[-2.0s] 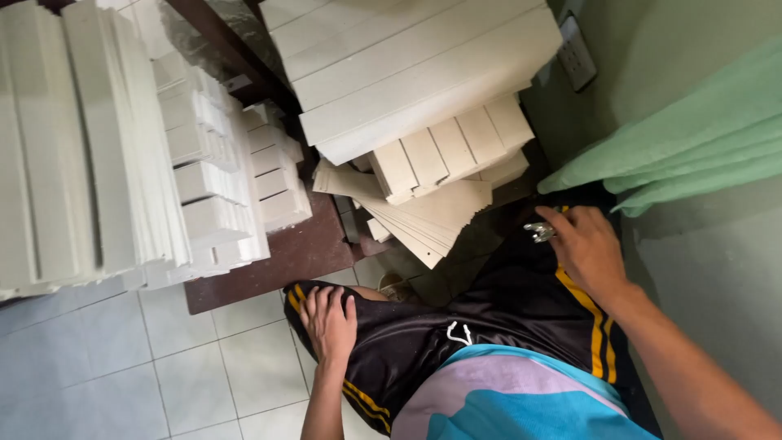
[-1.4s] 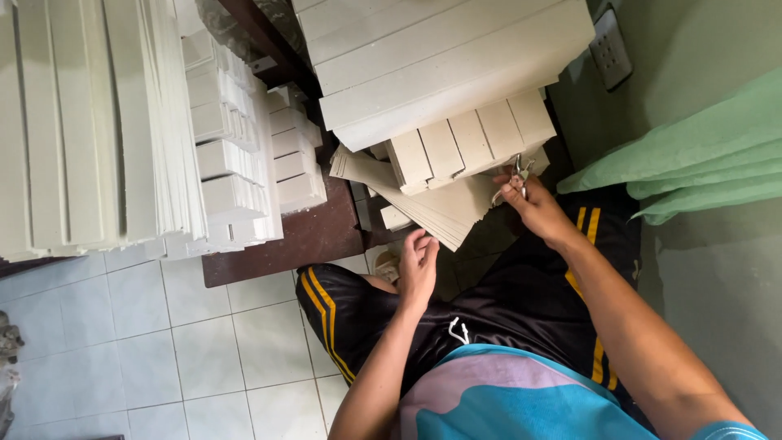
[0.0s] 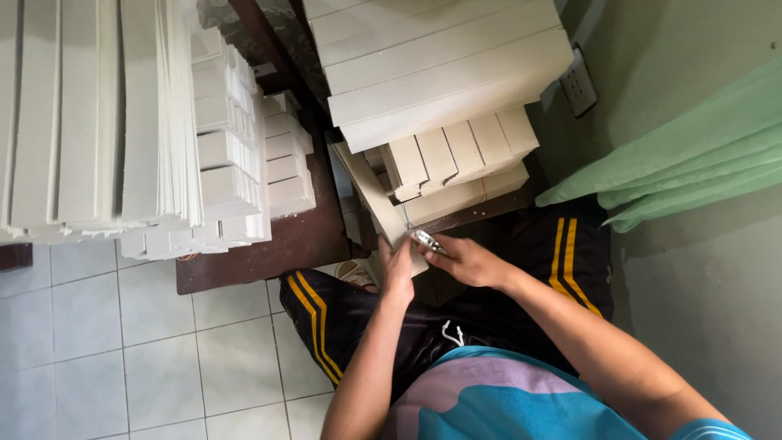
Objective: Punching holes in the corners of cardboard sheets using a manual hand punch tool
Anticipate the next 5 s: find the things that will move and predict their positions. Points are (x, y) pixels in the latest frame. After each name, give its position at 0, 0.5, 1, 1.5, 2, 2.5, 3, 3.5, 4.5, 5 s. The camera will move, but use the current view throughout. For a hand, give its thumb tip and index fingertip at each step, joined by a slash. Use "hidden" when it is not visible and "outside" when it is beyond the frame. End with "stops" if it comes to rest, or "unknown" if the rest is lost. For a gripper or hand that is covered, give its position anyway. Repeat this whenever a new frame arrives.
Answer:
metal hand hole punch: (429, 242) (449, 147) stops
bundle of cardboard strips: (379, 205) (341, 256) (326, 254) (278, 267) (281, 247) (287, 248) (249, 249) (190, 285) (96, 124) (113, 128)
left hand: (404, 235)/(394, 231) (359, 302)/(355, 298) (297, 314)/(286, 293) (252, 302)/(249, 280) (268, 267)/(252, 249) (281, 270)/(267, 262) (276, 251)/(264, 241) (193, 295)/(178, 287) (130, 239)/(117, 222) (165, 218)/(92, 219)
right hand: (422, 255)/(426, 257) (444, 158)/(470, 137) (382, 228)/(367, 214) (322, 240)/(312, 232) (325, 232)/(314, 216) (318, 230)/(293, 223) (256, 237)/(208, 243) (290, 286)/(290, 271) (122, 20)/(111, 46) (147, 36)/(144, 60)

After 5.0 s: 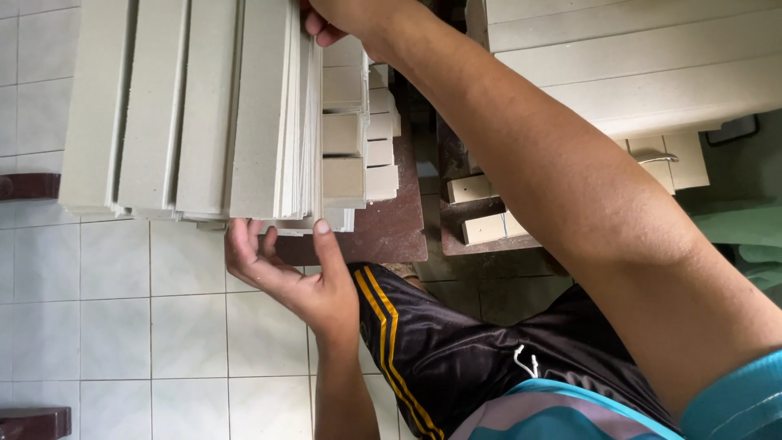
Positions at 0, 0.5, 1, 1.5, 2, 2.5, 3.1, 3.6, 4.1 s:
bundle of cardboard strips: (266, 104) (271, 102) (270, 87) (270, 87) (270, 87) hidden hidden hidden hidden
wide stack of cardboard strips: (183, 104) (183, 104) (183, 104) (183, 104) (183, 104) (178, 114) (165, 124) (171, 113) (179, 104)
left hand: (315, 226)/(241, 222) (317, 216)/(226, 229) (319, 235)/(236, 250) (378, 281)/(323, 279) (227, 275)/(185, 279) outside/(60, 93) (68, 109)/(102, 106) (88, 107)/(107, 118) (93, 107)/(118, 115)
right hand: outside/(301, 15) outside (448, 219)/(427, 211) (687, 294)/(694, 279) (526, 226)/(512, 166) (289, 16)/outside (237, 36)/(286, 19) (243, 23)/(285, 13) outside

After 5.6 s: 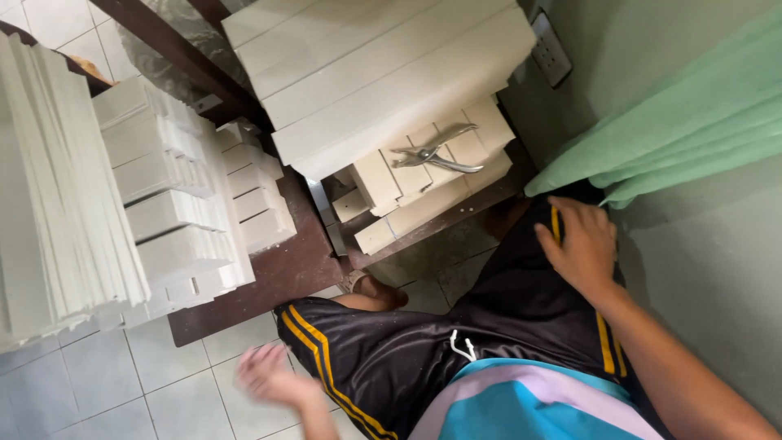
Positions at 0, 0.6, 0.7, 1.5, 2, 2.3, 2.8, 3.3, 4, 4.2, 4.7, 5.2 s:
metal hand hole punch: (430, 154) (430, 154) (430, 154) (430, 154) (430, 154) (430, 154) (430, 154) (430, 154) (472, 154) (517, 189) (514, 252) (492, 248)
bundle of cardboard strips: (406, 90) (406, 88) (406, 88) (432, 84) (432, 85) (435, 83) (437, 82) (439, 83) (441, 84) (442, 83) (438, 82) (436, 78)
left hand: (257, 362)/(250, 353) (303, 146)/(297, 158) (306, 145)/(299, 157) (373, 155)/(346, 121) (390, 155)/(358, 117) (396, 150)/(362, 114) (392, 153)/(360, 119) (390, 153)/(358, 123) (391, 150)/(359, 122) (394, 150)/(364, 122) (395, 147)/(362, 114) (389, 144)/(356, 113)
right hand: (542, 226)/(555, 197) (554, 189)/(552, 181) (554, 187)/(552, 180) (543, 187)/(544, 181) (540, 187)/(542, 182) (539, 189)/(541, 184) (535, 192)/(538, 187) (501, 210)/(498, 197) (469, 172)/(468, 138) (513, 217)/(508, 180) (516, 273)/(504, 258) (496, 266)/(493, 257)

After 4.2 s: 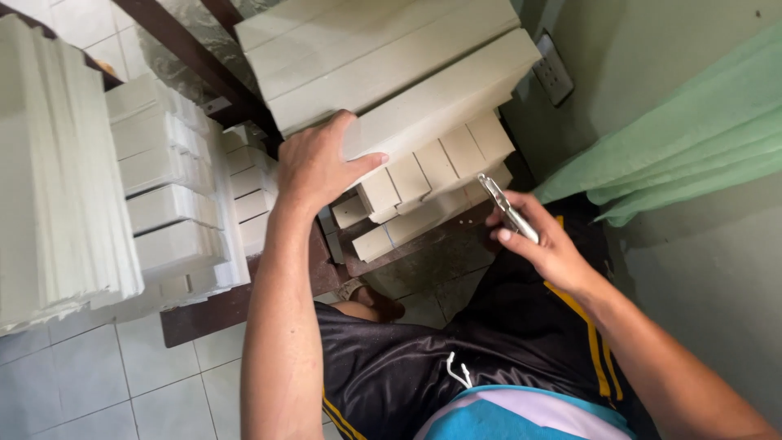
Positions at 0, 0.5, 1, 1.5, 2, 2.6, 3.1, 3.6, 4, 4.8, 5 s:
metal hand hole punch: (505, 207) (499, 269) (478, 263) (480, 264) (475, 271) (473, 272) (470, 272) (471, 269) (477, 271) (476, 297) (470, 285)
bundle of cardboard strips: (437, 94) (437, 95) (437, 90) (402, 81) (242, 226) (347, 248) (377, 237) (383, 234) (380, 233) (363, 233) (363, 236)
left hand: (384, 157)/(355, 127) (386, 155)/(354, 119) (380, 152)/(348, 117) (364, 163)/(326, 127) (294, 283)/(288, 283) (367, 271)/(351, 267) (396, 256)/(378, 253) (397, 245)/(413, 238) (400, 242)/(413, 241) (393, 247)/(407, 249) (389, 249)/(405, 248)
right hand: (499, 235)/(496, 197) (498, 290)/(487, 275) (479, 282)/(476, 273) (480, 281)/(478, 272) (475, 286)/(474, 276) (472, 288)/(471, 278) (471, 287)/(469, 279) (471, 286)/(470, 276) (473, 289)/(473, 277) (471, 311)/(472, 304) (467, 300)/(466, 297)

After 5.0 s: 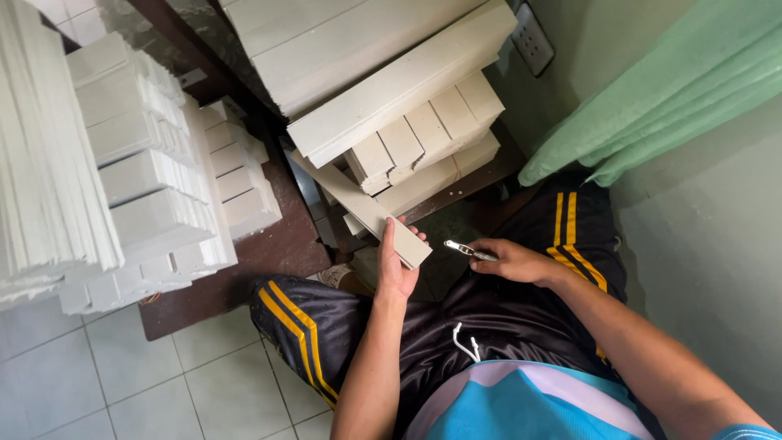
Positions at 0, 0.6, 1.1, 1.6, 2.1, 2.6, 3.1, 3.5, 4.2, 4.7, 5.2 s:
metal hand hole punch: (469, 251) (475, 244) (489, 221) (470, 239) (461, 246) (447, 246) (450, 242) (461, 235) (449, 242) (447, 243) (455, 236)
bundle of cardboard strips: (359, 207) (371, 209) (369, 207) (369, 204) (374, 208) (375, 210) (382, 209) stops
left hand: (387, 218)/(402, 218) (374, 225)/(401, 215) (382, 224)/(402, 214) (397, 223)/(404, 217) (406, 221)/(398, 221) (407, 221)/(397, 220) (412, 220)/(399, 219) (412, 210)/(401, 211) (414, 220)/(399, 218) (414, 221)/(399, 221) (407, 215)/(398, 215)
right hand: (468, 263)/(466, 262) (472, 255)/(472, 253) (476, 227)/(479, 230) (465, 246)/(472, 258) (460, 261)/(468, 269) (448, 265)/(451, 266) (453, 259)/(457, 254) (465, 249)/(472, 252) (450, 256)/(457, 264) (449, 260)/(450, 256) (459, 252)/(465, 253)

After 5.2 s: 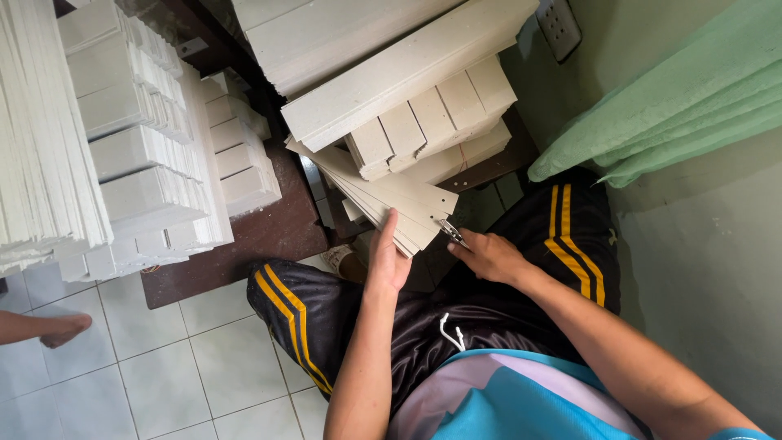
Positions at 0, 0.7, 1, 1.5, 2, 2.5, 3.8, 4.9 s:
metal hand hole punch: (451, 232) (441, 241) (439, 241) (447, 235) (448, 244) (435, 247) (450, 238) (430, 246)
left hand: (401, 209)/(394, 207) (407, 216)/(396, 212) (403, 219)/(394, 215) (406, 214)/(393, 213) (407, 213)/(392, 212) (406, 213)/(390, 211) (383, 211)/(387, 205) (400, 218)/(390, 214)
right hand: (454, 249)/(461, 250) (437, 259)/(443, 263) (437, 260)/(437, 258) (448, 252)/(454, 253) (446, 261)/(450, 270) (433, 266)/(435, 270) (449, 251)/(460, 257) (424, 265)/(428, 265)

